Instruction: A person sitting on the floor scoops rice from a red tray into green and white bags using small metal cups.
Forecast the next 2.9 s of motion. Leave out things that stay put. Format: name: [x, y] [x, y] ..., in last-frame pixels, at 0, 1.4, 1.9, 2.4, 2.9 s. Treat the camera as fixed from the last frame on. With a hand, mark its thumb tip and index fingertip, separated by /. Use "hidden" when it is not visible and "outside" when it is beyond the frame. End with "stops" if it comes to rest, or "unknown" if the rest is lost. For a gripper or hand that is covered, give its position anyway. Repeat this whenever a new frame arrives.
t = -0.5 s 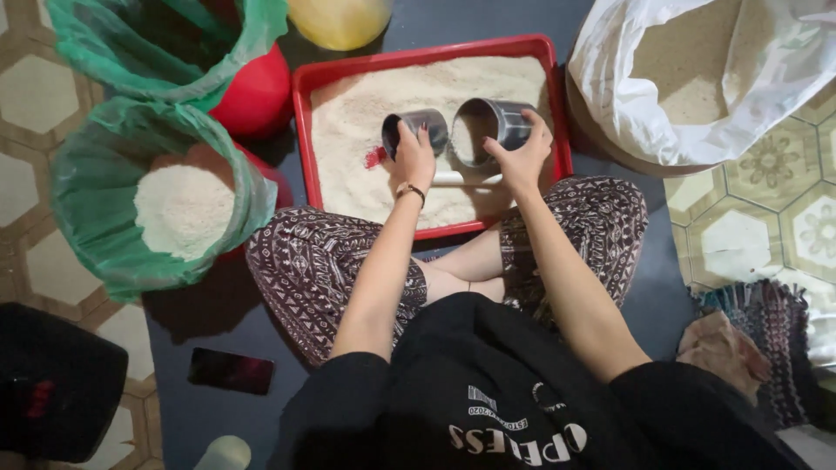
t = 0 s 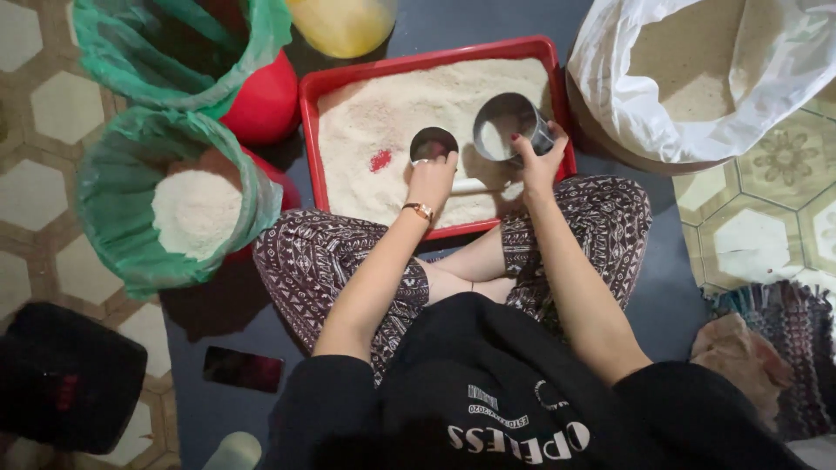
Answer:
large metal cup: [509, 128] [478, 78] [501, 107] [503, 114] [503, 114]
white leveling rod: [473, 185] [466, 179] [455, 179] [413, 125] [420, 155]
left hand: [453, 163]/[449, 159] [450, 184]/[452, 174] [443, 186]/[449, 171] [396, 147]/[394, 130] [411, 156]/[410, 134]
right hand: [514, 133]/[553, 120] [479, 84]/[516, 54] [510, 110]/[534, 94] [430, 139]/[428, 120] [436, 167]/[426, 147]

